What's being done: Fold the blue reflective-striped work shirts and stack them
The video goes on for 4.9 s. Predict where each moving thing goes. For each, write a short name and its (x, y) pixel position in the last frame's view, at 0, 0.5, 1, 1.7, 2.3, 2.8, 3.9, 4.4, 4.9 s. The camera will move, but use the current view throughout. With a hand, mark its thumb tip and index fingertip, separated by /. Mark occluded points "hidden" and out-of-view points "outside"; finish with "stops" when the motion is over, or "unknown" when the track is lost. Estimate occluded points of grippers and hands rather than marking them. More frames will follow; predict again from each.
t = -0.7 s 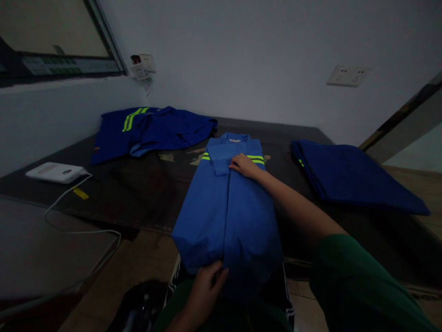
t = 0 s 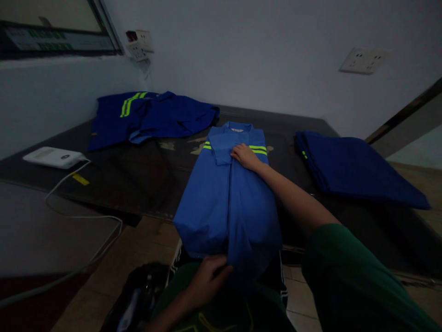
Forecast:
left hand: (234, 263)/(231, 277) (230, 265)/(228, 281) (216, 257)/(219, 266) (231, 215)/(228, 218) (236, 224)/(231, 227) (234, 223)/(234, 200) (224, 252)/(233, 236) (200, 244)/(194, 230) (192, 261)/(187, 244)
right hand: (231, 154)/(233, 155) (231, 154)/(233, 156) (255, 162)/(254, 163) (277, 215)/(280, 224) (288, 252)/(286, 261) (278, 253)/(275, 256) (268, 233)/(264, 220) (262, 257)/(264, 245) (257, 264)/(256, 254)

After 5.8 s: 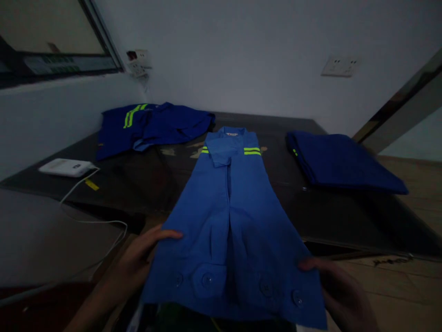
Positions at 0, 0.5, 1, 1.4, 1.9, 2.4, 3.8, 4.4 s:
light blue reflective-striped work shirt: (230, 217) (246, 208) (265, 196) (240, 196) (237, 191) (239, 190) (242, 179) (242, 180)

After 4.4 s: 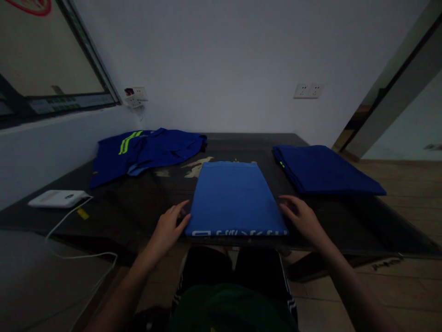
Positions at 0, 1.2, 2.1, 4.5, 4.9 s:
light blue reflective-striped work shirt: (233, 196) (232, 199) (233, 197) (231, 193) (286, 163)
left hand: (190, 216)/(191, 202) (190, 228)/(194, 218) (219, 223)/(220, 206) (209, 169)/(205, 155) (255, 140)/(249, 124)
right hand: (280, 207)/(277, 200) (281, 226)/(278, 217) (250, 223)/(253, 205) (267, 199)/(263, 179) (323, 158)/(315, 147)

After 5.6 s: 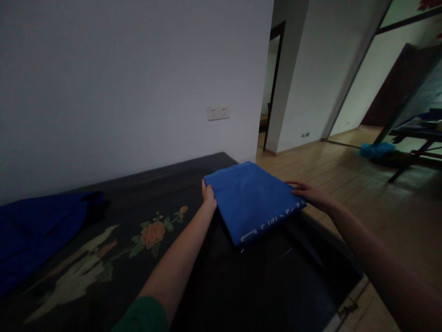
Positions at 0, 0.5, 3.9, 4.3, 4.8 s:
light blue reflective-striped work shirt: (252, 198) (258, 194) (234, 216) stops
dark blue reflective-striped work shirt: (38, 231) (38, 231) hidden hidden outside
left hand: (215, 185)/(203, 177) (220, 185)/(214, 176) unknown
right hand: (290, 191)/(284, 182) (294, 187)/(288, 179) (197, 298)/(195, 267) (186, 293)/(190, 262) (189, 299)/(163, 284)

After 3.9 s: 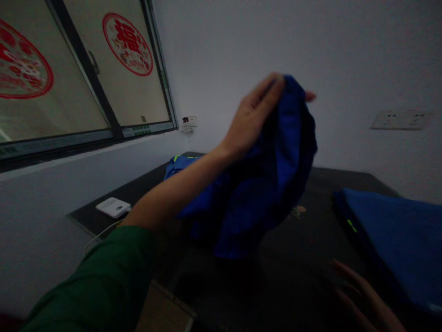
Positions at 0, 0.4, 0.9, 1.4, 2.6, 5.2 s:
dark blue reflective-striped work shirt: (252, 180) (270, 254) (262, 237) (293, 318) (293, 306) hidden
left hand: (282, 82)/(296, 93) (256, 236)/(268, 226) (181, 236)/(191, 227) (392, 302)/(414, 316) (208, 239)/(210, 224) unknown
right hand: (339, 291)/(333, 266) (374, 278)/(362, 258) (331, 283)/(305, 251) outside/(386, 301) unknown

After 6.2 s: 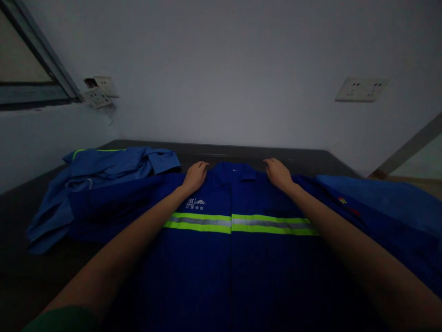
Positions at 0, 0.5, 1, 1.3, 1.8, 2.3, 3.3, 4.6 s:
dark blue reflective-striped work shirt: (231, 254) (232, 256) (232, 256) (230, 254) (229, 255) (232, 277) (231, 293) outside
left hand: (206, 172)/(209, 165) (227, 180)/(223, 170) (230, 186)/(232, 179) (241, 176)/(239, 175) (243, 174)/(246, 167) (195, 216)/(201, 205) (89, 216)/(83, 216) unknown
right hand: (265, 169)/(262, 163) (248, 181)/(246, 178) (250, 195)/(249, 184) (246, 201)/(246, 190) (248, 199)/(247, 188) (248, 198)/(247, 189) (196, 269)/(197, 238) unknown

